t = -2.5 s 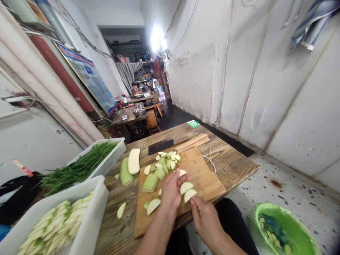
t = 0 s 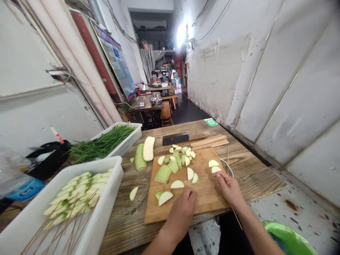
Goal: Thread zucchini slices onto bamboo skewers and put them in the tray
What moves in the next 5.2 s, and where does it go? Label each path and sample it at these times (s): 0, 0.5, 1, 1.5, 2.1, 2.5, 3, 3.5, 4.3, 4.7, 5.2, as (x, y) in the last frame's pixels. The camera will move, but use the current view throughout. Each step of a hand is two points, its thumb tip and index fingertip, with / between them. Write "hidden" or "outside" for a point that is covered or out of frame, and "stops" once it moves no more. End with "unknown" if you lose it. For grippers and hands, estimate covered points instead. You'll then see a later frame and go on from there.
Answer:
bamboo skewer with zucchini slices: (215, 167) (217, 167) (217, 168) (200, 196) (198, 197) (198, 197) (199, 198) (200, 195) (199, 198) (200, 199) (202, 196)
small zucchini piece: (147, 184) (128, 181) stops
half-moon zucchini slice: hidden hidden hidden (188, 169) (186, 169) (186, 170) (188, 171) (192, 172) (193, 176) (196, 178) (200, 182)
left hand: (195, 199)/(199, 196) (184, 164)/(181, 162) (188, 159)/(187, 162) (186, 166)/(186, 169) (183, 169)/(183, 167) (184, 170)/(184, 168) (185, 170)/(186, 169) (189, 171)/(189, 170) (193, 171)/(196, 173) (197, 171)/(199, 174) (200, 175)/(204, 178)
right hand: (216, 174)/(212, 176) (220, 176)/(213, 178) (220, 176)/(214, 179) (205, 208)/(202, 218) (202, 209)/(201, 221) (203, 209)/(202, 221) (203, 209)/(203, 222) (204, 206)/(201, 218) (203, 210)/(202, 223) (204, 211)/(203, 225) (204, 206)/(200, 215)

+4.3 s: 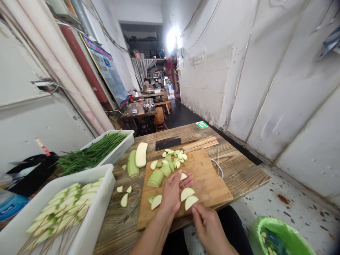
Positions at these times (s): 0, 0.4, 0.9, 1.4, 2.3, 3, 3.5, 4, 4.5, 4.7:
bamboo skewer with zucchini slices: (189, 198) (190, 198) (192, 195) (207, 175) (212, 177) (214, 177) (214, 177) (203, 185) (198, 189) (198, 189)
half-moon zucchini slice: (183, 176) (186, 178) (190, 182) (203, 164) (208, 167) (210, 167) (211, 167) (198, 173) (192, 178) (192, 178)
small zucchini slice: hidden hidden hidden hidden hidden hidden hidden (188, 161) (186, 167) (185, 167)
left hand: (183, 172)/(186, 173) (186, 172)/(188, 174) (189, 175)/(193, 178) (166, 176)/(164, 168) (181, 162)/(187, 154) (189, 159)/(191, 158) (185, 160)/(183, 158) (191, 161)/(188, 162) (184, 165)/(186, 164) (183, 165)/(185, 164)
right hand: (192, 208)/(192, 221) (193, 209)/(193, 222) (194, 205)/(191, 214) (211, 198)/(206, 200) (219, 198)/(212, 201) (220, 198)/(214, 202) (220, 198)/(214, 204) (213, 208)/(209, 219) (209, 212)/(204, 221) (209, 211)/(204, 222)

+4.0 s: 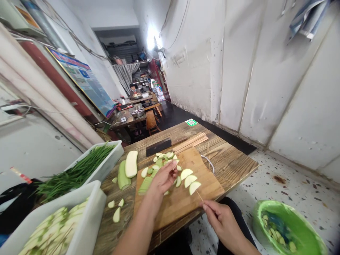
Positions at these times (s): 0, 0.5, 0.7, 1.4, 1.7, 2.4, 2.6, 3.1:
bamboo skewer with zucchini slices: (192, 184) (188, 189) (188, 189) (188, 190) (188, 190) stops
half-moon zucchini slice: (186, 173) (181, 180) (181, 179) (181, 180) (181, 180) stops
small zucchini slice: (176, 162) (175, 169) (175, 169) (174, 169) (174, 169) (175, 170) stops
left hand: (178, 162)/(177, 163) (173, 167)/(175, 165) (172, 167)/(175, 166) (173, 167)/(174, 167) (172, 167)/(174, 167) (173, 167)/(174, 166) (174, 167)/(175, 166) (176, 168)/(177, 167)
right hand: (203, 205)/(201, 217) (199, 211)/(197, 220) (199, 210)/(197, 221) (198, 211)/(196, 219) (199, 210)/(195, 216) (198, 210)/(195, 219) (198, 209)/(195, 218) (197, 207)/(192, 214)

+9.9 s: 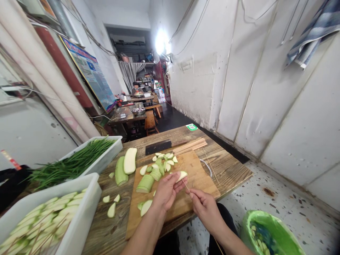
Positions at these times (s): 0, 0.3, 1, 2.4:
right hand: (190, 193)/(184, 194) (189, 192)/(183, 197) (189, 190)/(183, 196) (189, 201)/(185, 210)

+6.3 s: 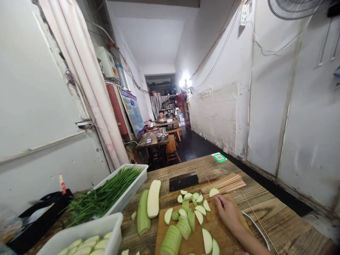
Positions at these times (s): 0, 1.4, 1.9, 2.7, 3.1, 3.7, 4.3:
bamboo skewer: (220, 205) (221, 205) (228, 232) outside outside outside outside
half-moon zucchini slice: (214, 192) (215, 192) (221, 217) outside outside outside outside
half-moon zucchini slice: (207, 241) (207, 241) (207, 224) (202, 227) (203, 229) (201, 234) (203, 234)

